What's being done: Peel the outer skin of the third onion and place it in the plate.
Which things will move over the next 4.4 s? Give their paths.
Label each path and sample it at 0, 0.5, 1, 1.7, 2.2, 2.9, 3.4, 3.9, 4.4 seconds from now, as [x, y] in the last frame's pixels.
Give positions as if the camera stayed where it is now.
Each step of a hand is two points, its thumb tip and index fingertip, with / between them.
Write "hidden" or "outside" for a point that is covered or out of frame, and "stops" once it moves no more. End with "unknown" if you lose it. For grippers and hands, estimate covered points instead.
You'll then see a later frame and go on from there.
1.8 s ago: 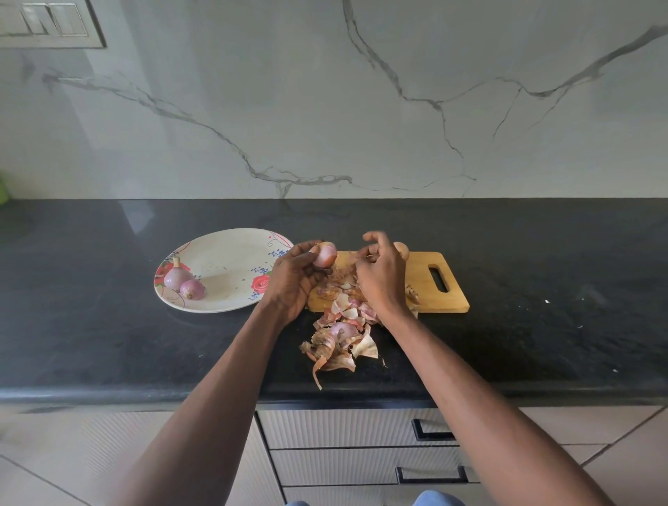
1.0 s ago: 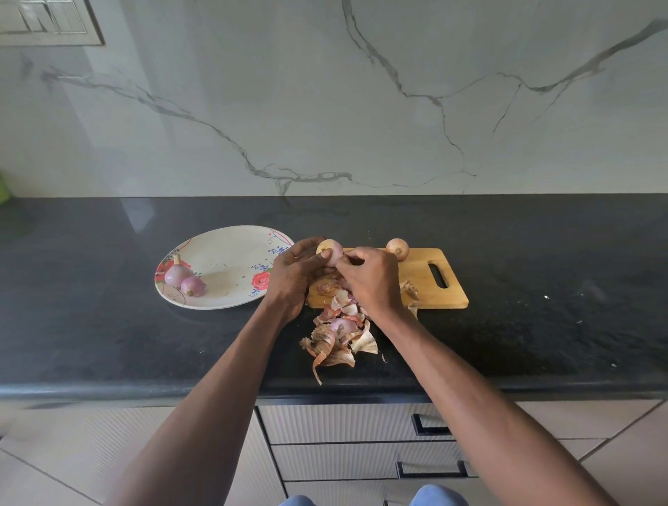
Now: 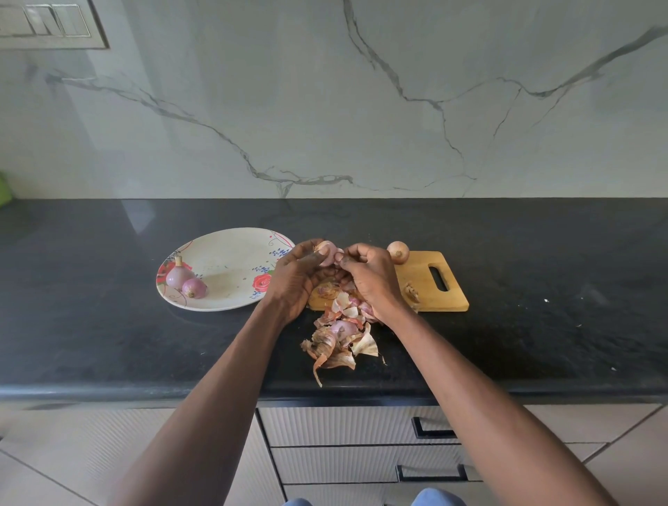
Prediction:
small red onion with root hairs: [327, 252] [325, 252] [325, 251] [331, 253] [333, 261] [331, 265] [331, 265] [329, 259] hidden
left hand: [327, 254]/[329, 246] [317, 245]/[330, 251] [318, 242]/[327, 249] [324, 250]/[330, 245] [325, 248]/[333, 248] [325, 251]/[331, 249] [324, 251]/[331, 250] [321, 251]/[326, 249] [327, 257]/[330, 250]
right hand: [336, 254]/[337, 261] [340, 258]/[337, 259] [346, 260]/[351, 257] [339, 254]/[345, 239] [340, 261]/[341, 258] [341, 262]/[342, 266] [338, 261]/[342, 276] [341, 259]/[341, 251] [341, 263]/[348, 265]

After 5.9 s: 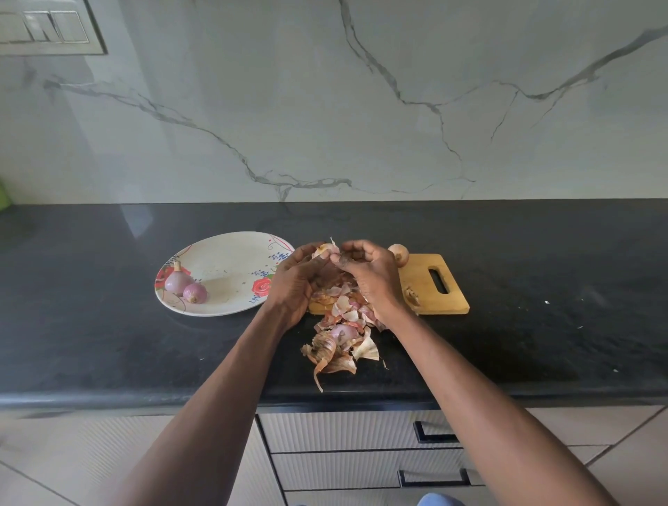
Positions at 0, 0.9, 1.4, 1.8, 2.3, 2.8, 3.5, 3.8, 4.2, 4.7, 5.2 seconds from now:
left hand: [329, 259]/[331, 249] [309, 242]/[323, 252] [323, 251]/[326, 245] [330, 257]/[335, 247] [331, 263]/[338, 250] [329, 262]/[336, 252] [337, 261]/[337, 253] [334, 261]/[337, 254] [326, 256]/[331, 250] [314, 247]/[328, 256] [313, 244]/[331, 260]
right hand: [332, 260]/[338, 252] [359, 258]/[361, 250] [344, 252]/[349, 241] [348, 255]/[348, 250] [347, 261]/[348, 269] [349, 259]/[349, 263] [351, 264]/[347, 257] [355, 259]/[350, 256] [358, 253]/[352, 253] [357, 258]/[352, 256] [337, 261]/[334, 245]

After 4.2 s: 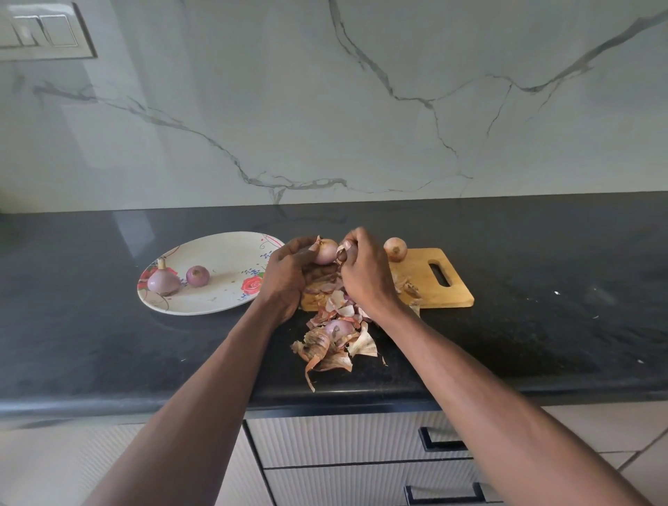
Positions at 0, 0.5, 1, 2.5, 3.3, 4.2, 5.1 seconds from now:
left hand: [318, 250]/[324, 242] [306, 240]/[322, 250] [304, 237]/[324, 254] [325, 257]/[323, 240] [328, 266]/[328, 241] [328, 262]/[326, 242] [316, 249]/[325, 240]
right hand: [352, 245]/[346, 245] [351, 250]/[346, 248] [330, 254]/[327, 237] [340, 239]/[344, 231] [336, 256]/[340, 260] [340, 242]/[338, 253] [351, 240]/[343, 245]

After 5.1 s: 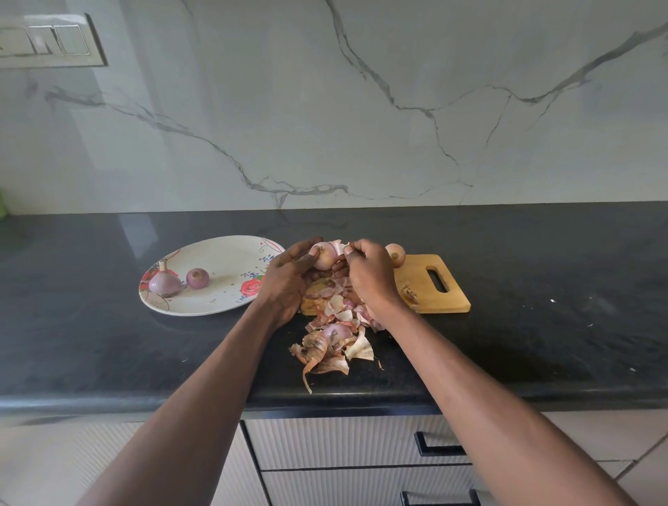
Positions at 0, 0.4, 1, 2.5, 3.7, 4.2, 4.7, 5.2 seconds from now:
left hand: [316, 254]/[324, 246] [317, 255]/[323, 246] [327, 254]/[327, 249] [328, 261]/[324, 246] [330, 259]/[332, 253] [307, 248]/[324, 252] [314, 249]/[328, 249] [323, 264]/[336, 250]
right hand: [351, 246]/[342, 250] [349, 244]/[347, 257] [351, 248]/[345, 250] [334, 241]/[331, 255] [344, 241]/[340, 249] [364, 245]/[362, 239] [325, 255]/[327, 243] [340, 254]/[335, 255]

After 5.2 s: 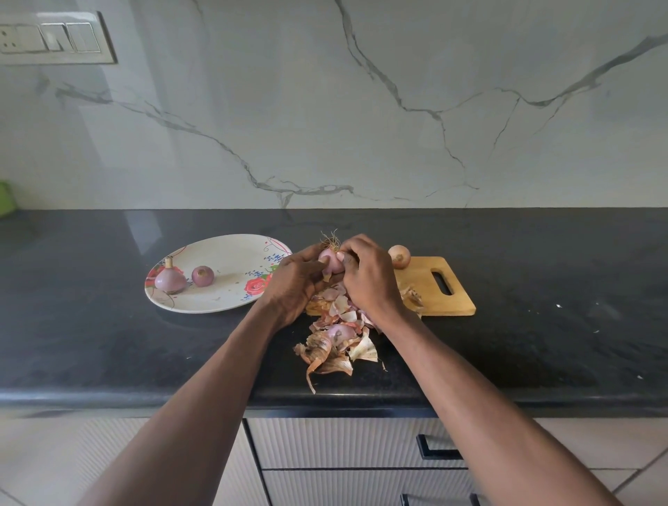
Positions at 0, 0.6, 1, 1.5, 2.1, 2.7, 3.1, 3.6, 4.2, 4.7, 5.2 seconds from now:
small red onion with root hairs: [331, 261] [329, 253] [333, 246] [332, 253] [337, 258] [337, 263] [323, 253] [327, 260] stops
left hand: [328, 264]/[341, 250] [307, 240]/[332, 247] [319, 255]/[329, 243] [323, 254]/[325, 248] [332, 260]/[334, 254] [335, 264]/[337, 257] [312, 251]/[319, 252] [328, 256]/[330, 257] [329, 258]/[334, 260] [325, 255]/[328, 255] [330, 257]/[329, 250]
right hand: [345, 255]/[340, 256] [323, 269]/[329, 247] [346, 249]/[345, 231] [340, 254]/[339, 237] [359, 243]/[353, 246] [361, 237]/[355, 243] [355, 264]/[348, 243] [331, 254]/[335, 254] [334, 255]/[341, 266] [338, 252]/[340, 258] [345, 254]/[339, 254]

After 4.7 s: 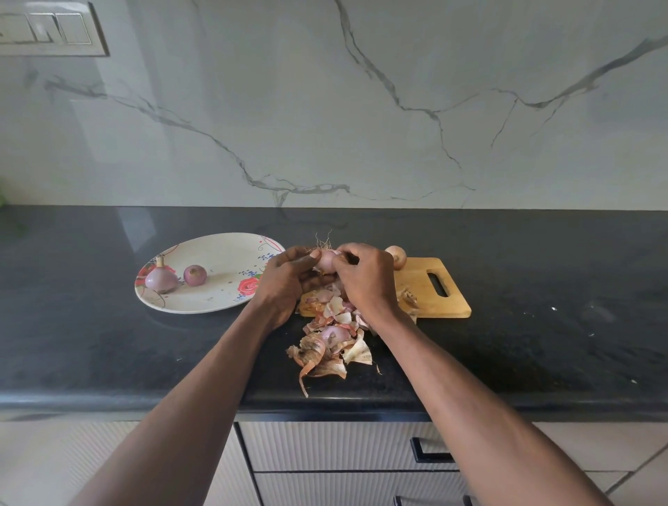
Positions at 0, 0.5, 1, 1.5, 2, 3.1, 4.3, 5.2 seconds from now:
left hand: [320, 256]/[323, 256] [325, 258]/[324, 250] [318, 256]/[322, 251] [323, 256]/[327, 252] [305, 246]/[323, 259] [314, 252]/[322, 248] [318, 252]/[327, 247] [319, 247]/[325, 256]
right hand: [333, 252]/[335, 258] [340, 254]/[334, 254] [350, 243]/[344, 250] [336, 250]/[334, 244] [347, 243]/[352, 241] [321, 244]/[344, 232] [343, 247]/[349, 249] [325, 252]/[330, 272]

